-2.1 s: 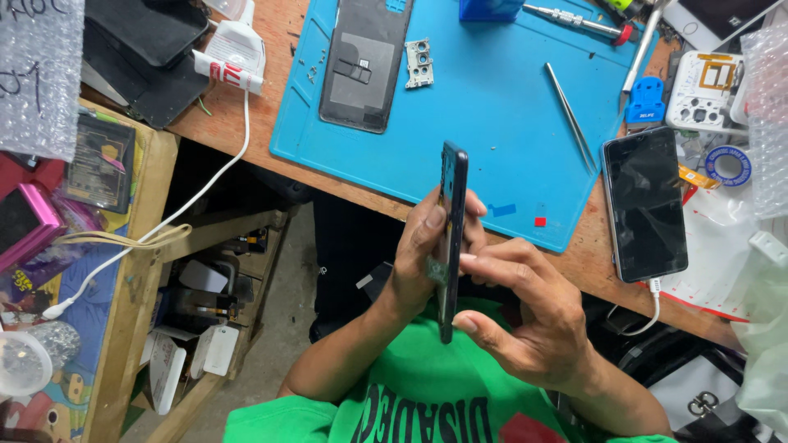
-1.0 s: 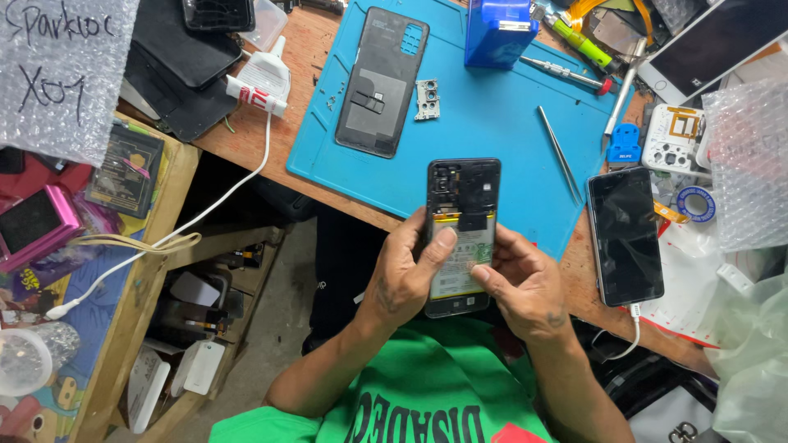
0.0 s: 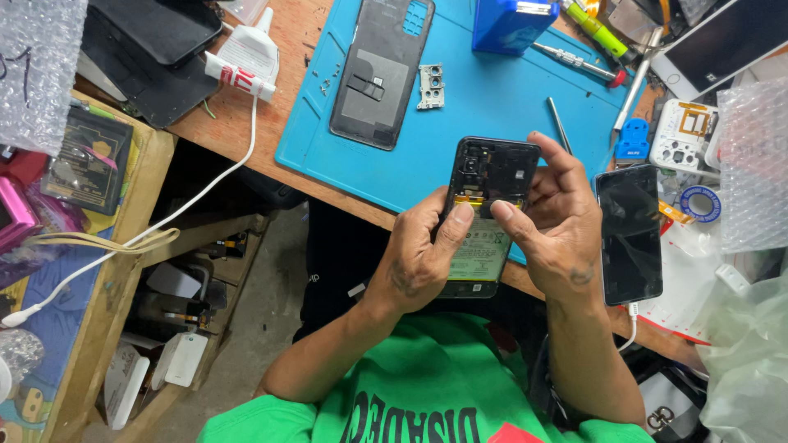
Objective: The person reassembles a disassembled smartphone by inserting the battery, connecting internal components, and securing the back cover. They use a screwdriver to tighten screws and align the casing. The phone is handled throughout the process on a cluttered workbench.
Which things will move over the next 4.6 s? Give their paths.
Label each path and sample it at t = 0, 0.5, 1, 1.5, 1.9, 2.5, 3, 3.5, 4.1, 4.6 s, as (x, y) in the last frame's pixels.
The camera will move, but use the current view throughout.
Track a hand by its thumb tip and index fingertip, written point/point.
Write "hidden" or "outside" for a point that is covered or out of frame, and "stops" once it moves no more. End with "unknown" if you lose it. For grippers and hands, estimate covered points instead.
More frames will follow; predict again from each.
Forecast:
black Oppo smartphone without back cover: (485, 218) (485, 224) (486, 227) (486, 228) (486, 232) (493, 233) (476, 214) (493, 223) (526, 220) (529, 224)
left hand: (467, 208)/(487, 202) (459, 207)/(467, 217) (458, 214)/(464, 227) (459, 216)/(465, 228) (457, 218)/(472, 225) (464, 218)/(469, 232) (457, 218)/(466, 215) (479, 248)/(486, 203) (518, 279)/(528, 225) (521, 283)/(531, 229)
right hand: (497, 205)/(531, 137) (477, 204)/(519, 130) (474, 211)/(511, 138) (474, 214)/(507, 152) (475, 217)/(503, 159) (480, 217)/(500, 165) (473, 271)/(503, 184) (490, 264)/(488, 180) (561, 238)/(515, 177) (573, 242)/(512, 206)

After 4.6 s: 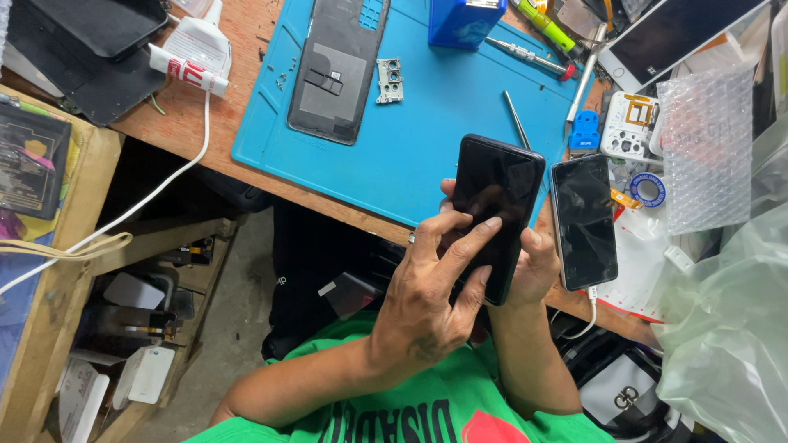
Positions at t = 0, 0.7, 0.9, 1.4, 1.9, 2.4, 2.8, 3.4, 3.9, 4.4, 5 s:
black Oppo smartphone without back cover: (492, 218) (481, 253) (477, 250) (474, 250) (471, 248) (464, 254) (480, 228) (506, 205) (525, 198) (540, 197) (542, 213)
left hand: (488, 276)/(494, 222) (512, 214)/(522, 204) (511, 209)/(512, 209) (506, 208)/(506, 203) (491, 183)/(496, 177) (486, 201)/(491, 192) (480, 157)/(489, 122) (478, 251)/(489, 215) (472, 273)/(490, 249) (445, 255)/(465, 241) (447, 256)/(467, 239)
right hand: (535, 234)/(477, 201) (518, 273)/(453, 236) (514, 271)/(445, 244) (513, 263)/(443, 241) (524, 254)/(438, 222) (518, 254)/(444, 224) (547, 219)/(453, 195) (557, 229)/(491, 170) (589, 196)/(492, 166) (607, 207)/(483, 181) (614, 228)/(488, 202)

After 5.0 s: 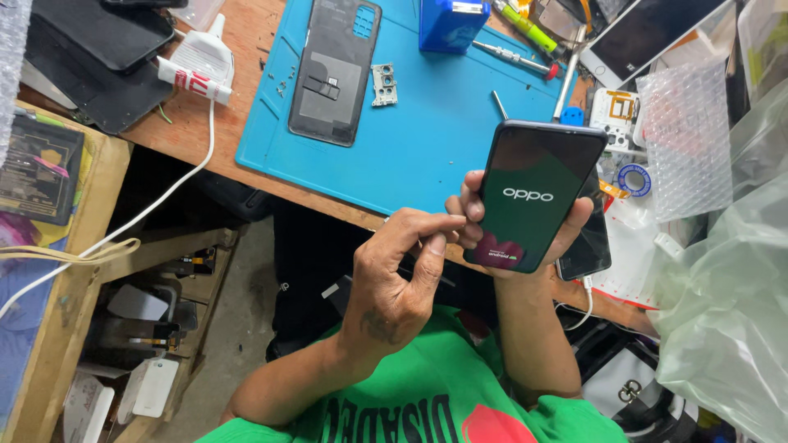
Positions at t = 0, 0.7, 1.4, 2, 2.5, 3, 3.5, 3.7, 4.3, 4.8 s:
black Oppo smartphone without back cover: (531, 197) (476, 195) (443, 158) stops
small camera lens bracket: (383, 85) (383, 85) (383, 85) (383, 85) (383, 85) (383, 85) (389, 85) (388, 52) (435, 215) (447, 151)
left hand: (440, 236)/(459, 220) (452, 236)/(460, 202) (405, 210)/(382, 168) (341, 184)/(340, 162) (337, 180)/(336, 168) (328, 83)/(324, 66) (400, 106)/(384, 55) (397, 73)/(379, 14) (428, 232)/(422, 184) (388, 187)/(379, 158)
right hand: (599, 207)/(478, 188) (456, 218)/(483, 158) (428, 198)/(457, 127) (428, 206)/(451, 129) (438, 209)/(469, 122) (522, 197)/(511, 195) (511, 184)/(513, 194) (526, 165)/(522, 173) (444, 230)/(438, 189) (455, 159)/(442, 135)

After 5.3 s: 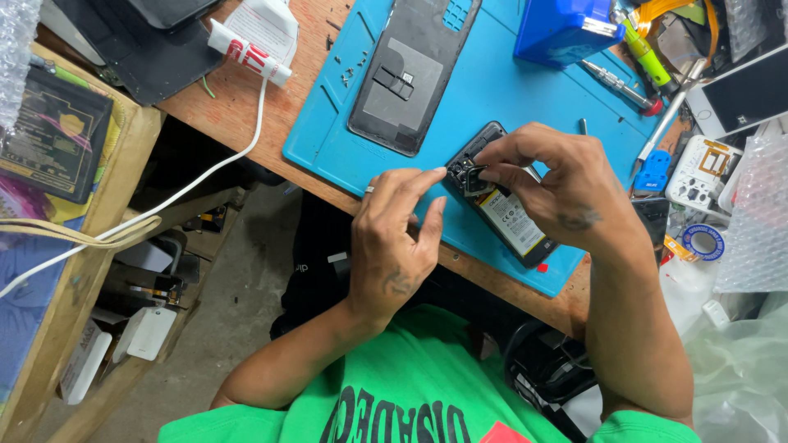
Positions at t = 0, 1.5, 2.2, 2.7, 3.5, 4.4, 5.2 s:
silver screwdriver with red cap: (619, 87) (619, 87) (619, 87) (619, 87) (619, 87) (629, 85) (730, 165)
left hand: (442, 203)/(442, 172) (452, 195)/(460, 167) (449, 212)/(485, 186) (443, 214)/(476, 179) (410, 206)/(435, 177) (453, 229)/(487, 194) (454, 227)/(463, 215)
right hand: (489, 168)/(485, 155) (538, 168)/(535, 149) (545, 222)/(549, 209) (483, 219)/(486, 190) (530, 208)/(539, 189) (644, 127)/(653, 105) (756, 212)/outside

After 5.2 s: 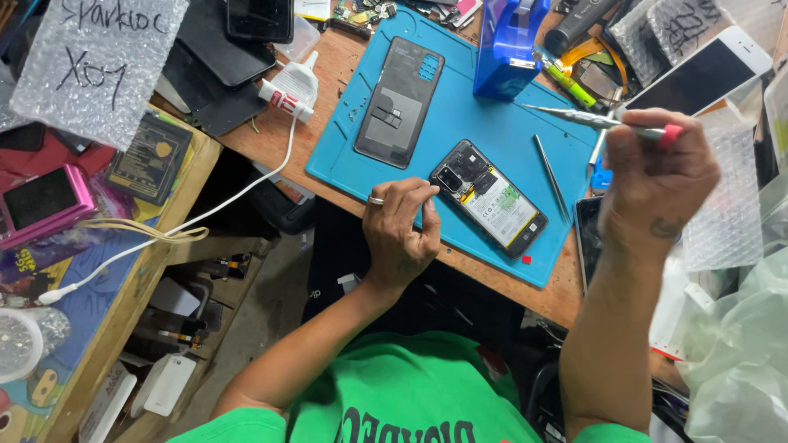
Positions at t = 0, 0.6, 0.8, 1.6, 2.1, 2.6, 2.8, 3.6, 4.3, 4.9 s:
silver screwdriver with red cap: (606, 123) (448, 122) (423, 97) (391, 72) (537, 135) (521, 187) (519, 186) (521, 187) (521, 191) (479, 183)
left hand: (429, 202)/(433, 189) (420, 202)/(427, 194) (421, 203)/(425, 194) (421, 201)/(425, 190) (413, 200)/(421, 175) (412, 203)/(436, 161) stops
right hand: (612, 128)/(633, 121) (427, 120)/(459, 93) (406, 102)/(432, 81) (381, 76)/(393, 50) (516, 147)/(560, 111) (504, 189)/(545, 165) (502, 187)/(544, 164) (504, 189)/(545, 165) (504, 196)/(544, 172) (477, 191)/(490, 156)

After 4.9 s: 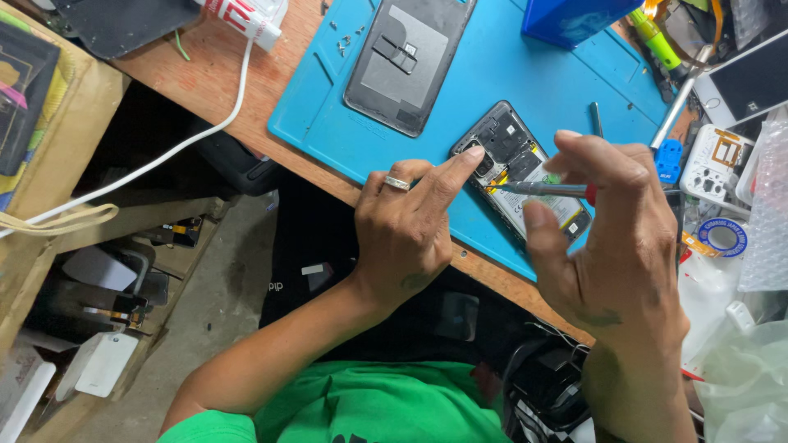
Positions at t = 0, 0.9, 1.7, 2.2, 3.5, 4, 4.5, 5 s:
silver screwdriver with red cap: (548, 190) (555, 197) (588, 182) (459, 62) (586, 173) (591, 179) (591, 185) (599, 193)
left hand: (436, 194)/(475, 145) (432, 196)/(472, 149) (436, 199)/(472, 153) (442, 202)/(465, 163) (473, 185)/(457, 157) (472, 183)/(468, 165) (474, 182)/(472, 170) (473, 194)/(473, 180)
right hand: (534, 193)/(575, 151) (533, 190)/(575, 171) (549, 191)/(609, 169) (439, 72)/(482, 51) (569, 177)/(631, 162) (576, 181)/(636, 169) (572, 184)/(640, 172) (576, 194)/(642, 185)

